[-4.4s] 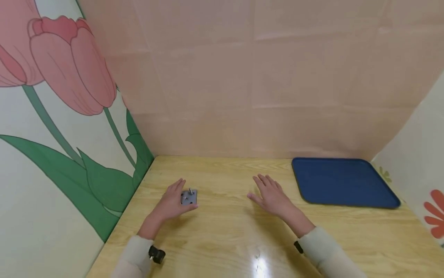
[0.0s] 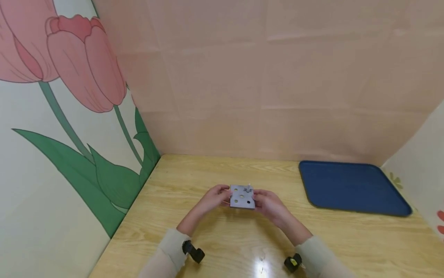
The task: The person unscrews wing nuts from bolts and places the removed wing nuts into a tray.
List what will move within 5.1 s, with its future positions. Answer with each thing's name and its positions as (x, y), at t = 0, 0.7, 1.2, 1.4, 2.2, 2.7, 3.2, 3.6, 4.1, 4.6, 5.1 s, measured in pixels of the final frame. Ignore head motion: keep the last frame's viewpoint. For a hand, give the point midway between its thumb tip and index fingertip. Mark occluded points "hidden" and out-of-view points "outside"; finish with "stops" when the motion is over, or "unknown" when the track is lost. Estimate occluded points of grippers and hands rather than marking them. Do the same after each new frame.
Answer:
gray square metal plate with holes and a bolt: (242, 197) (251, 201) (252, 203) (252, 203) (253, 206) stops
silver wing nut: (247, 190) (256, 195) (258, 197) (259, 197) (260, 201) stops
left hand: (239, 189) (253, 199) (254, 199) (254, 199) (257, 201) stops
right hand: (260, 194) (268, 199) (270, 201) (273, 196) (269, 203) (267, 203) (267, 203) (270, 204) stops

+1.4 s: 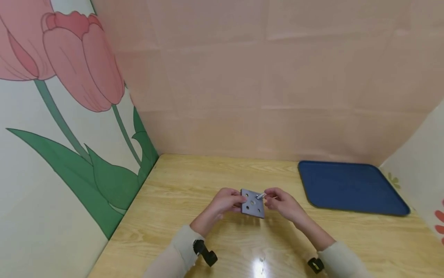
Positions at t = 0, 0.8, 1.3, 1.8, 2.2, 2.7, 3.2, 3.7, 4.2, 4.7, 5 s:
right hand: (274, 196) (269, 203) (267, 204) (268, 203) (270, 205) (271, 207) (270, 206) (271, 205) (269, 203) (268, 205) (270, 207)

